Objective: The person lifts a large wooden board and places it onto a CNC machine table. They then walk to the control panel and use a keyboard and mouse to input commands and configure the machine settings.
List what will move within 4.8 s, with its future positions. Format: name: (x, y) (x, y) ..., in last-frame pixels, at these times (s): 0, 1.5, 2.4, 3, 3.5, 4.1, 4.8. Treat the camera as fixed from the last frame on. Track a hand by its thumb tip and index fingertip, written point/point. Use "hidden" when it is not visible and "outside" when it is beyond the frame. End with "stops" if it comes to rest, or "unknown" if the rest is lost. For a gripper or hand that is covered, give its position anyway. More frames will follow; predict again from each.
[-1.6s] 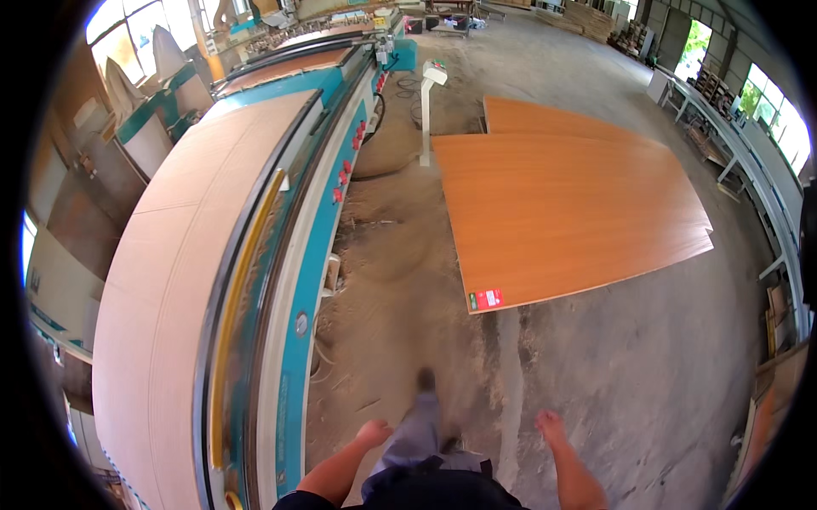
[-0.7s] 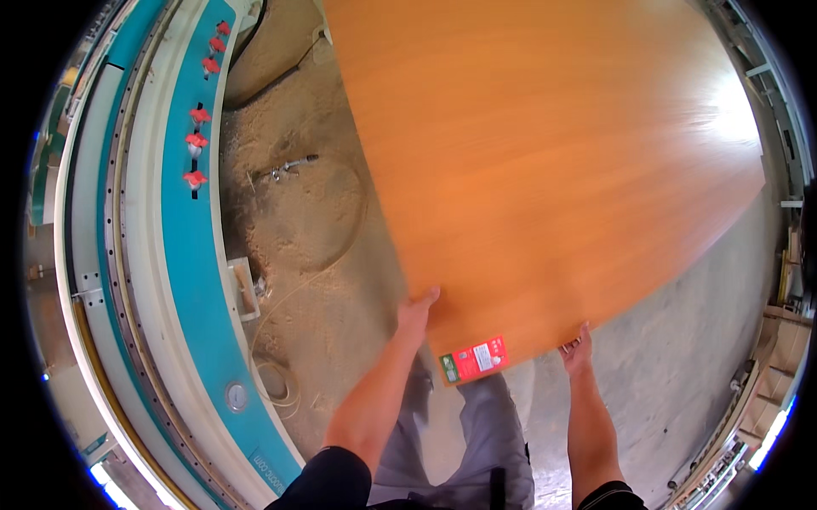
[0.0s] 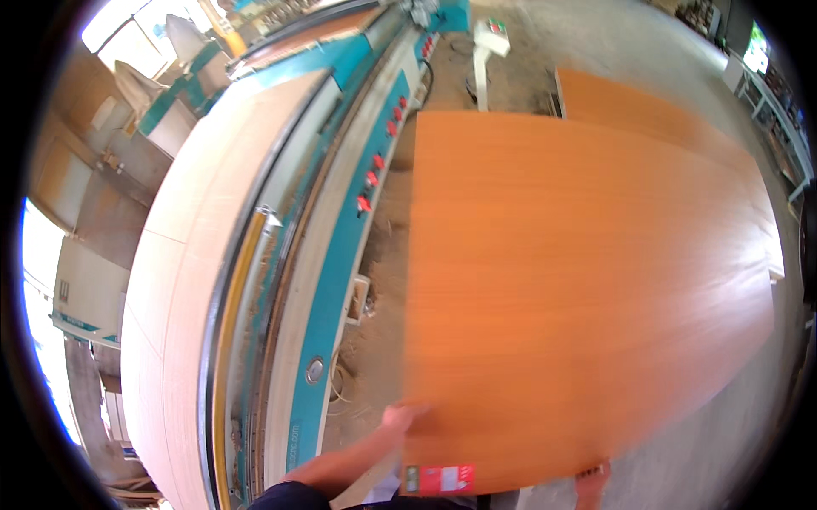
large orange wood-grain board: (587, 280) outside hidden (621, 284) (621, 284) (621, 284) (660, 294)
left hand: (424, 407)/(419, 405) (263, 427)/(257, 406) (585, 482)/(584, 468) (701, 462)/(697, 455) (743, 405)/(736, 404) (731, 426)/(726, 431) unknown
right hand: (610, 458)/(596, 452) (414, 480)/(407, 466) outside outside unknown

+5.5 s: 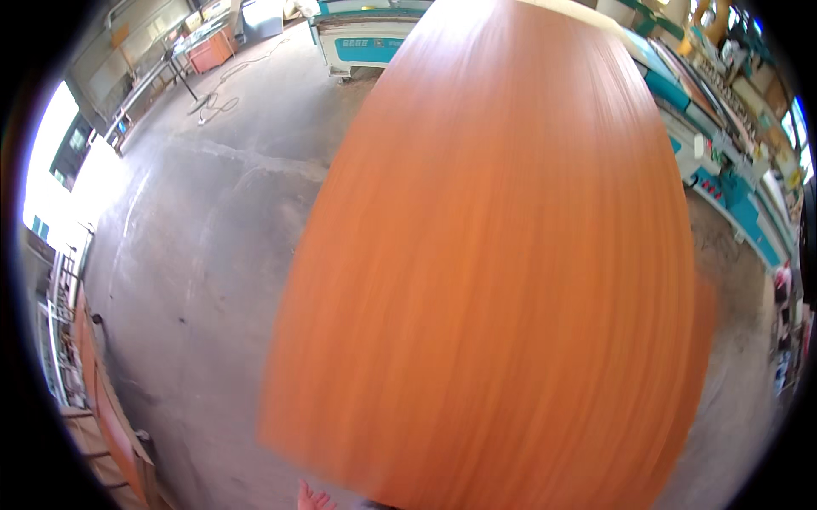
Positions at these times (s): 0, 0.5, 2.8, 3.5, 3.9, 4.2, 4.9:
large orange wood-grain board: (498, 242) (449, 131) outside outside outside outside outside
left hand: (306, 486)/(320, 484) (252, 346)/(266, 348) (309, 11)/(309, 15) outside outside outside outside
right hand: (524, 486)/(511, 471) (528, 429)/(510, 411) (295, 34)/(299, 36) (317, 1)/(319, 3) (319, 9)/(319, 14) (322, 10)/(323, 13) outside

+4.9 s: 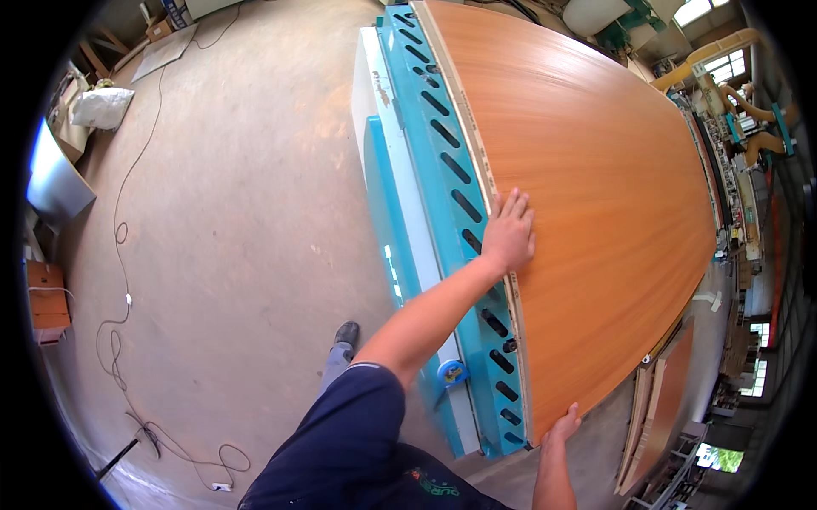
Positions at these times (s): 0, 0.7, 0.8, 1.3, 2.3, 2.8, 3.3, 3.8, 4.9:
large orange wood-grain board: (594, 185) (611, 291) stops
left hand: (529, 235)/(528, 213) (402, 422)/(399, 408) (429, 431)/(427, 418) (542, 399)/(539, 381) (612, 349)/(605, 338) (692, 293)/(691, 277) (693, 277)/(691, 264) (694, 282)/(693, 276) (693, 291)/(692, 293)
right hand: (577, 405)/(574, 405) (562, 429)/(571, 421) (551, 444)/(562, 435) (512, 508)/(508, 507) (605, 415)/(602, 414) (627, 427)/(625, 428) (673, 374)/(670, 375) (718, 320)/(719, 322) (713, 266)/(714, 261)

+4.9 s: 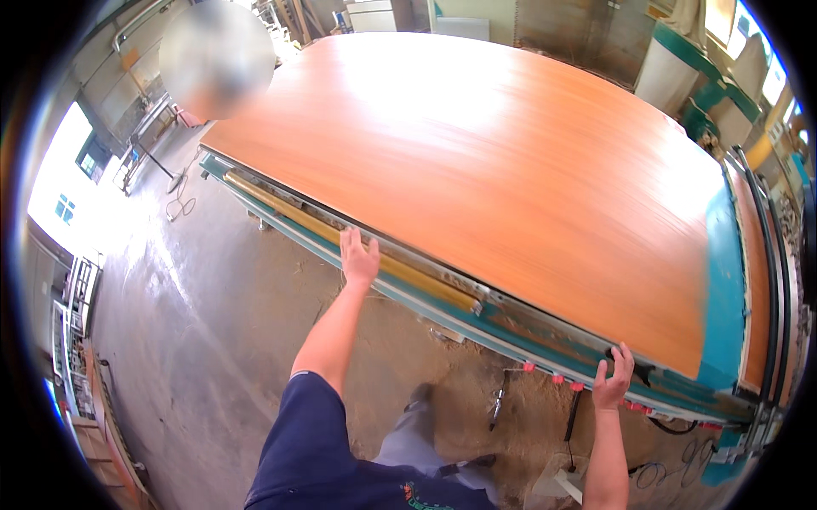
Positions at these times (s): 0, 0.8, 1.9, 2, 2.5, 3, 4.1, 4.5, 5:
large orange wood-grain board: (479, 172) (456, 159) (451, 172) (446, 170) (426, 159) (458, 157) (359, 101) stops
left hand: (374, 243)/(354, 230) (349, 186)/(337, 184) (353, 179)/(340, 175) (357, 177)/(342, 174) (353, 175)/(343, 173) (346, 180)/(329, 178) (412, 211)/(389, 198) (302, 163)/(288, 161) (279, 188)/(281, 173)

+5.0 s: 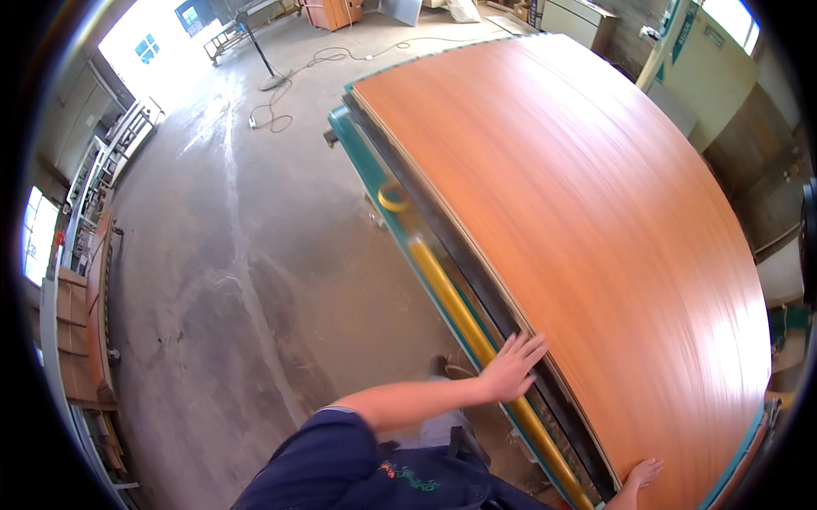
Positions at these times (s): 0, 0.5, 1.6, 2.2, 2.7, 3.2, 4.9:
left hand: (526, 372)/(537, 346) (242, 276)/(239, 270) (283, 102)/(285, 104) (401, 41)/(404, 44) outside outside outside
right hand: (652, 457)/(662, 461) (506, 188)/(532, 189) (428, 86)/(445, 87) (439, 93)/(431, 107) (527, 43)/(533, 51) (540, 42)/(541, 50) (653, 43)/(658, 45)

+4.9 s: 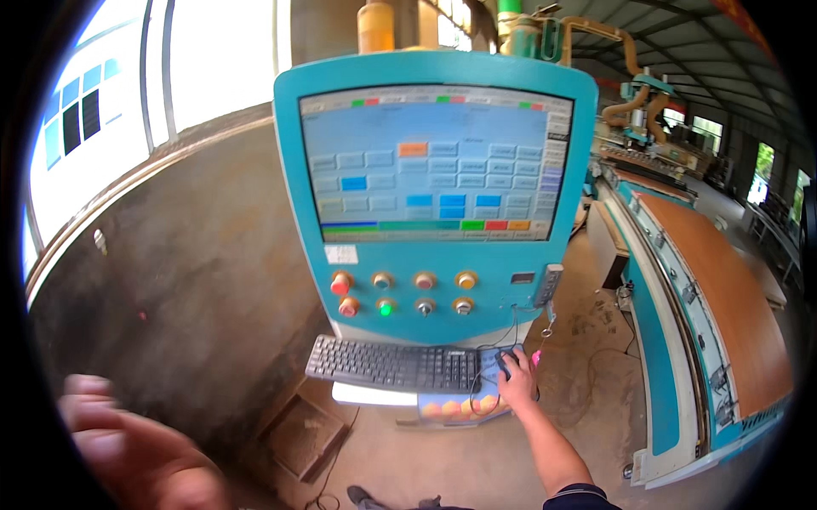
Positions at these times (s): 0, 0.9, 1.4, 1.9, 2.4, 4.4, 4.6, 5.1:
left hand: outside/(124, 451) (342, 480)/(336, 475) (362, 504)/(356, 501) (370, 506)/(361, 503) (365, 508)/(356, 506) (331, 392)/(341, 393) stops

